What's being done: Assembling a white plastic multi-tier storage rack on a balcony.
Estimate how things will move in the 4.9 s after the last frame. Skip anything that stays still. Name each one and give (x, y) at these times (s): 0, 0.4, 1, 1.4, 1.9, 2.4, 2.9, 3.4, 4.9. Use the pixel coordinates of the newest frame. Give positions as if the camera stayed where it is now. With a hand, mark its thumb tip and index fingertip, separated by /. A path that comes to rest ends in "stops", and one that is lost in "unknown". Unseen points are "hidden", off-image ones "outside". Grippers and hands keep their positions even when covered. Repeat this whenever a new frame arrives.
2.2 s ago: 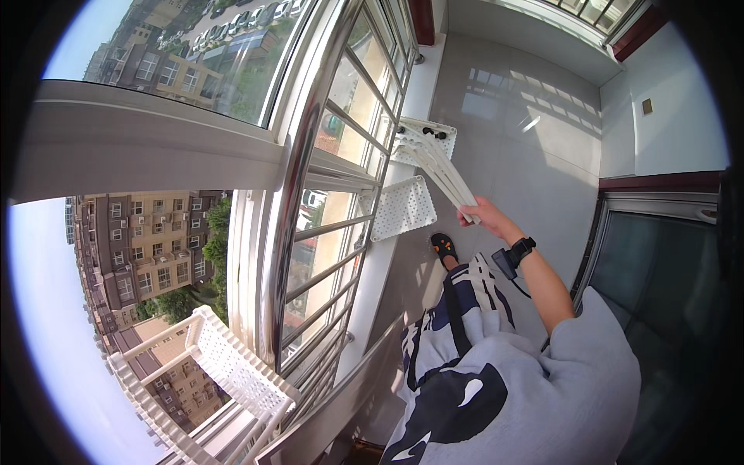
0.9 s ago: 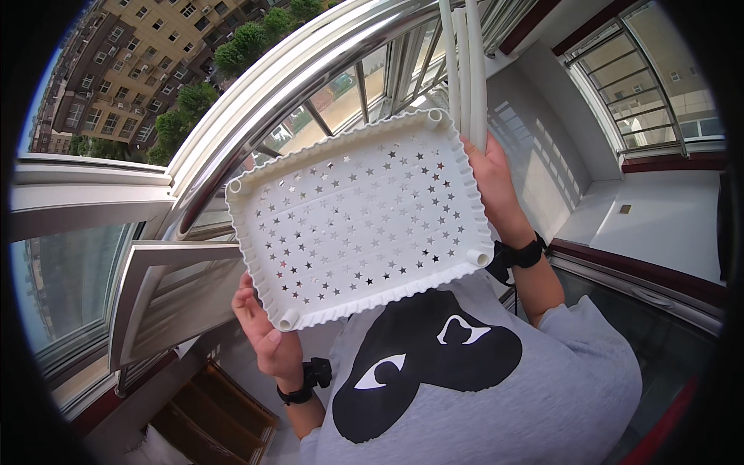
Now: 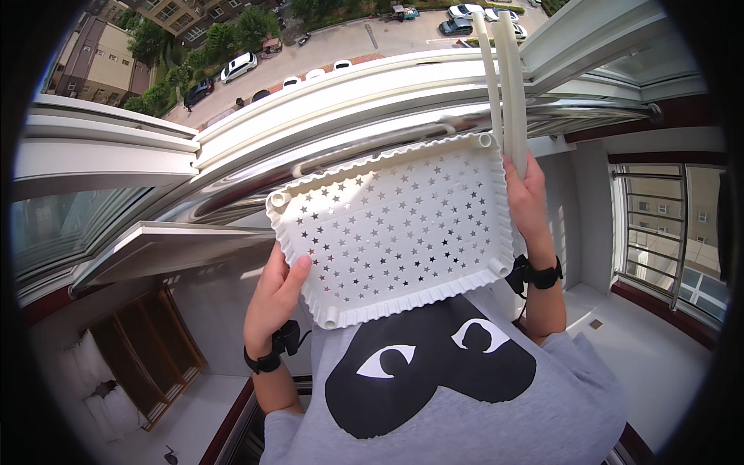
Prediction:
bundle of white plastic tubes: (507, 91) (497, 76) (588, 69) (603, 109) (613, 134) (617, 132) (611, 126) (608, 117) (612, 133)
white plastic tube: hidden hidden (178, 213) (169, 234) (182, 228) (194, 232) (192, 252) (192, 251) (189, 231)
white plastic tube: hidden hidden (566, 72) (578, 95) (577, 110) (583, 108) (575, 99) (561, 90) (576, 86)
left hand: (306, 256)/(306, 233) (229, 197)/(240, 183) (138, 218)/(162, 202) (146, 238)/(157, 227) (162, 227)/(172, 220) (178, 237)/(181, 224) (188, 251)/(181, 229) (195, 241)/(193, 234) (258, 205)/(287, 181)
right hand: (509, 157)/(503, 140) (512, 160)/(493, 142) (549, 112)/(525, 91) (520, 128)/(507, 109) (523, 126)/(506, 117) (519, 131)/(498, 126) (516, 127)/(497, 119) (516, 127)/(493, 120) (519, 129)/(489, 117)

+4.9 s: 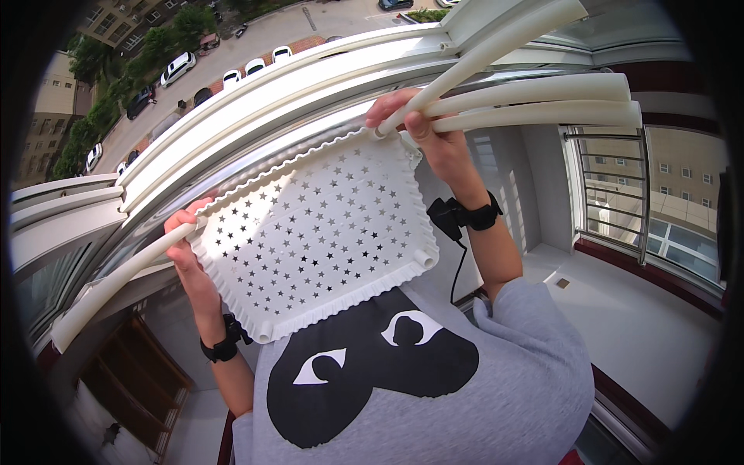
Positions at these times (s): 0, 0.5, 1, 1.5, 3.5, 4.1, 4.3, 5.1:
bundle of white plastic tubes: (535, 102) (528, 124) (471, 209) (395, 219) hidden hidden hidden hidden
white plastic tube: (116, 279) (119, 266) (118, 273) (120, 256) (110, 251) (129, 250) (135, 247) (124, 255)
white plastic tube: (482, 56) (471, 55) (464, 92) (461, 96) (413, 117) (399, 114) stops
white plastic tube: hidden hidden hidden hidden (202, 405) (240, 395) (246, 396) (247, 410)
white plastic tube: hidden hidden hidden hidden (528, 247) (522, 258) (528, 262) (521, 301)
left hand: (167, 245)/(193, 215) (182, 231)/(195, 220) (180, 238)/(193, 226) (184, 232)/(196, 221) (216, 413)/(215, 382) (257, 419)/(239, 379) (268, 411)/(250, 376) (279, 344)/(266, 343)
right hand: (413, 118)/(382, 111) (402, 125)/(384, 117) (382, 148)/(380, 143) (385, 140)/(380, 133) (437, 259)/(446, 247) (424, 271)/(434, 245) (426, 273)/(438, 258) (432, 281)/(437, 266)

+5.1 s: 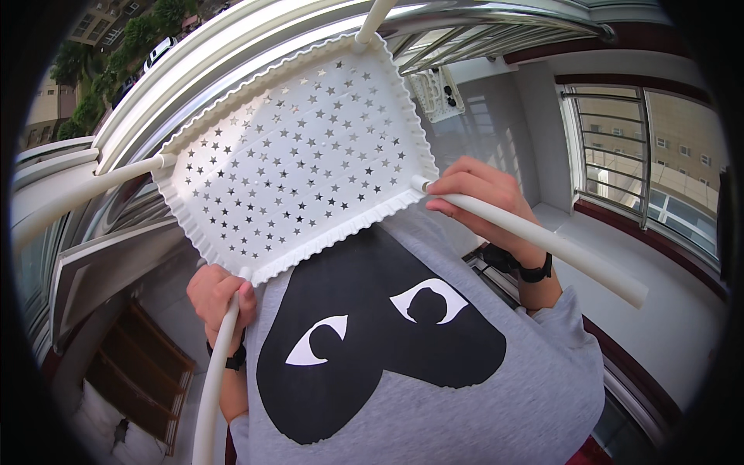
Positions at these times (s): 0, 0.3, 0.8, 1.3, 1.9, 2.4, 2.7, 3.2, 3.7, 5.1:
white plastic tiered rack: (296, 157) (293, 157) (292, 155) (287, 153) (292, 163) (290, 169) (285, 173) (286, 162) (292, 154) (239, 358)
white star-perforated tray: hidden hidden hidden hidden hidden hidden hidden hidden (421, 83) (329, 117)
white plastic tube: (81, 192) (80, 190) (91, 187) (85, 189) (72, 205) (68, 205) (65, 218) (66, 217) (74, 210) (157, 323)
white plastic tube: (378, 14) (382, 13) (379, 20) (394, 12) (407, 6) (409, 0) outside outside outside hidden
white plastic tube: (215, 372) (224, 377) (214, 370) (206, 365) (240, 388) (242, 394) (222, 398) (221, 387) (208, 366) hidden
white plastic tube: (541, 237) (536, 243) (527, 255) (510, 254) (519, 246) (528, 247) (526, 253) (525, 256) (456, 269) (274, 373)
left hand: (251, 291)/(239, 291) (245, 268)/(235, 275) (243, 266)/(233, 277) (238, 266)/(228, 281) (245, 268)/(237, 277) (264, 326)/(220, 301) (253, 335)/(227, 319) (249, 321)/(233, 311) (195, 244)/(203, 217) (241, 383)/(241, 385)
right hand: (432, 212)/(437, 192) (445, 210)/(438, 196) (434, 204)/(449, 200) (426, 206)/(441, 199) (443, 137)/(423, 117) (405, 138)/(387, 97) (411, 140)/(389, 97) (412, 139)/(383, 93) (390, 123)/(370, 93) (347, 153)/(347, 150)

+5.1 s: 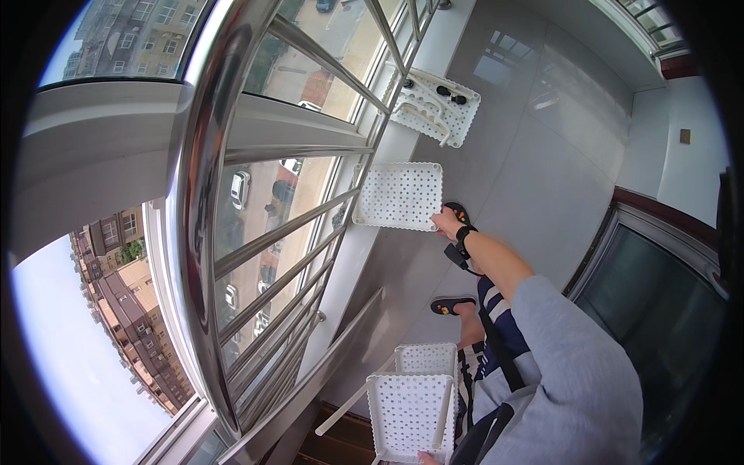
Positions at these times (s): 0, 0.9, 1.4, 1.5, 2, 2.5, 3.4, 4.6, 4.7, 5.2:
white plastic tiered rack: (413, 413) (429, 356) (441, 340) (439, 336) (474, 359) (466, 347) (429, 325) hidden hidden (387, 276)
white star-perforated tray: (399, 195) (427, 272) (406, 321) (399, 309) (436, 356) (417, 382) (383, 324) (401, 297) (392, 306) (377, 319)
white plastic tube: (343, 409) (360, 366) (367, 350) (368, 349) hidden hidden hidden hidden hidden hidden
white plastic tube: hidden (436, 381) (448, 366) (449, 364) hidden hidden hidden hidden hidden hidden
white plastic tube: (443, 416) (485, 291) (509, 299) (509, 301) hidden hidden hidden hidden hidden hidden
left hand: (415, 432)/(418, 431) (429, 371)/(417, 359) (436, 362)/(425, 351) (437, 361)/(425, 350) (432, 366)/(422, 354) (443, 353)/(431, 346) (403, 323)/(399, 315) (373, 338)/(381, 322) (375, 347)/(379, 331) (376, 358)/(368, 350)
right hand: (436, 215)/(435, 207) (524, 307)/(513, 283) (500, 331)/(495, 338) (505, 333)/(500, 330) (520, 355)/(514, 356) (486, 377)/(467, 366) (449, 305)/(429, 285) (448, 287)/(433, 269) (441, 293)/(427, 274) (412, 300)/(417, 279)

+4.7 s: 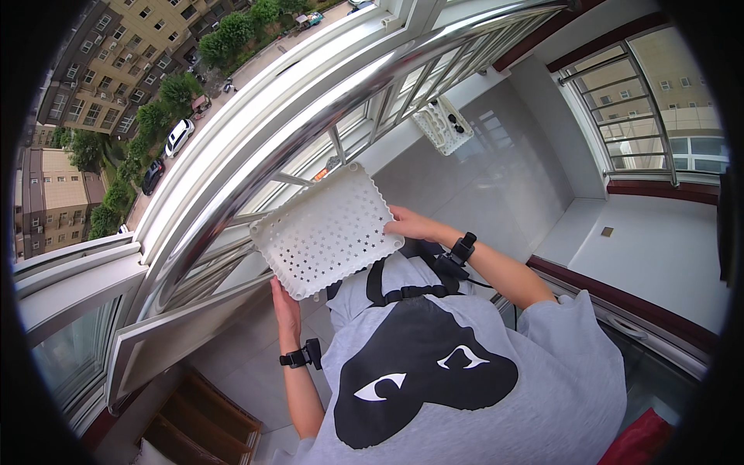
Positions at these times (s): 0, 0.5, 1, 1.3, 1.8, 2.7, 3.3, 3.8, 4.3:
white star-perforated tray: (327, 230) (305, 236) (288, 233) (288, 233) (271, 223) (283, 226) (320, 234) (359, 228) (365, 214)
left hand: (279, 278)/(286, 265) (275, 292)/(267, 282) (253, 283)/(249, 277) (248, 280)/(245, 276) (245, 279)/(245, 277) (245, 279)/(249, 276) (300, 297)/(306, 285) (342, 282)/(341, 272) (336, 278)/(350, 264)
right hand: (386, 228)/(373, 212) (356, 225)/(359, 216) (349, 229)/(351, 218) (339, 213)/(348, 214) (351, 198)/(347, 216) (352, 224)/(358, 225) (382, 231)/(382, 233) (419, 216)/(412, 214) (425, 207)/(420, 207)

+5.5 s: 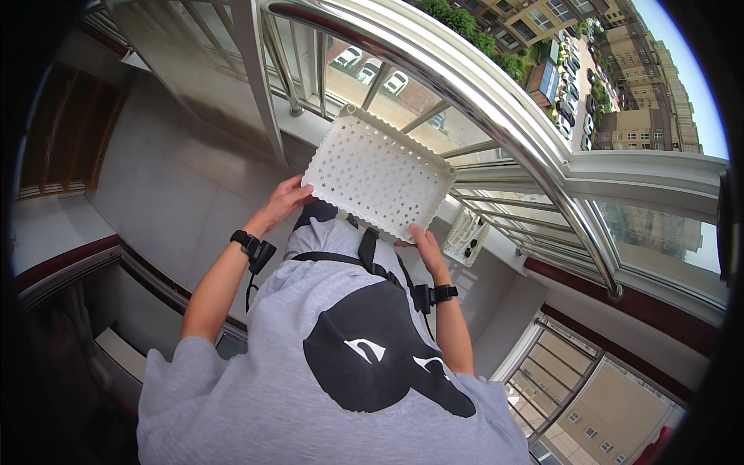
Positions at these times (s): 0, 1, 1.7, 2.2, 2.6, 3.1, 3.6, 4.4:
white star-perforated tray: (379, 174) (404, 175) (411, 179) (414, 180) (410, 182) (398, 190) (392, 191) (396, 202)
left hand: (312, 184)/(318, 178) (345, 190)/(351, 178) (353, 182)/(355, 171) (351, 188)/(352, 179) (337, 186)/(343, 181) (373, 136)/(380, 123) (376, 133)/(380, 127) (377, 140)/(382, 131)
right hand: (411, 226)/(400, 231) (356, 196)/(344, 169) (362, 190)/(353, 166) (354, 196)/(345, 172) (352, 203)/(341, 178) (394, 133)/(393, 112) (389, 132)/(388, 121) (385, 127)/(388, 130)

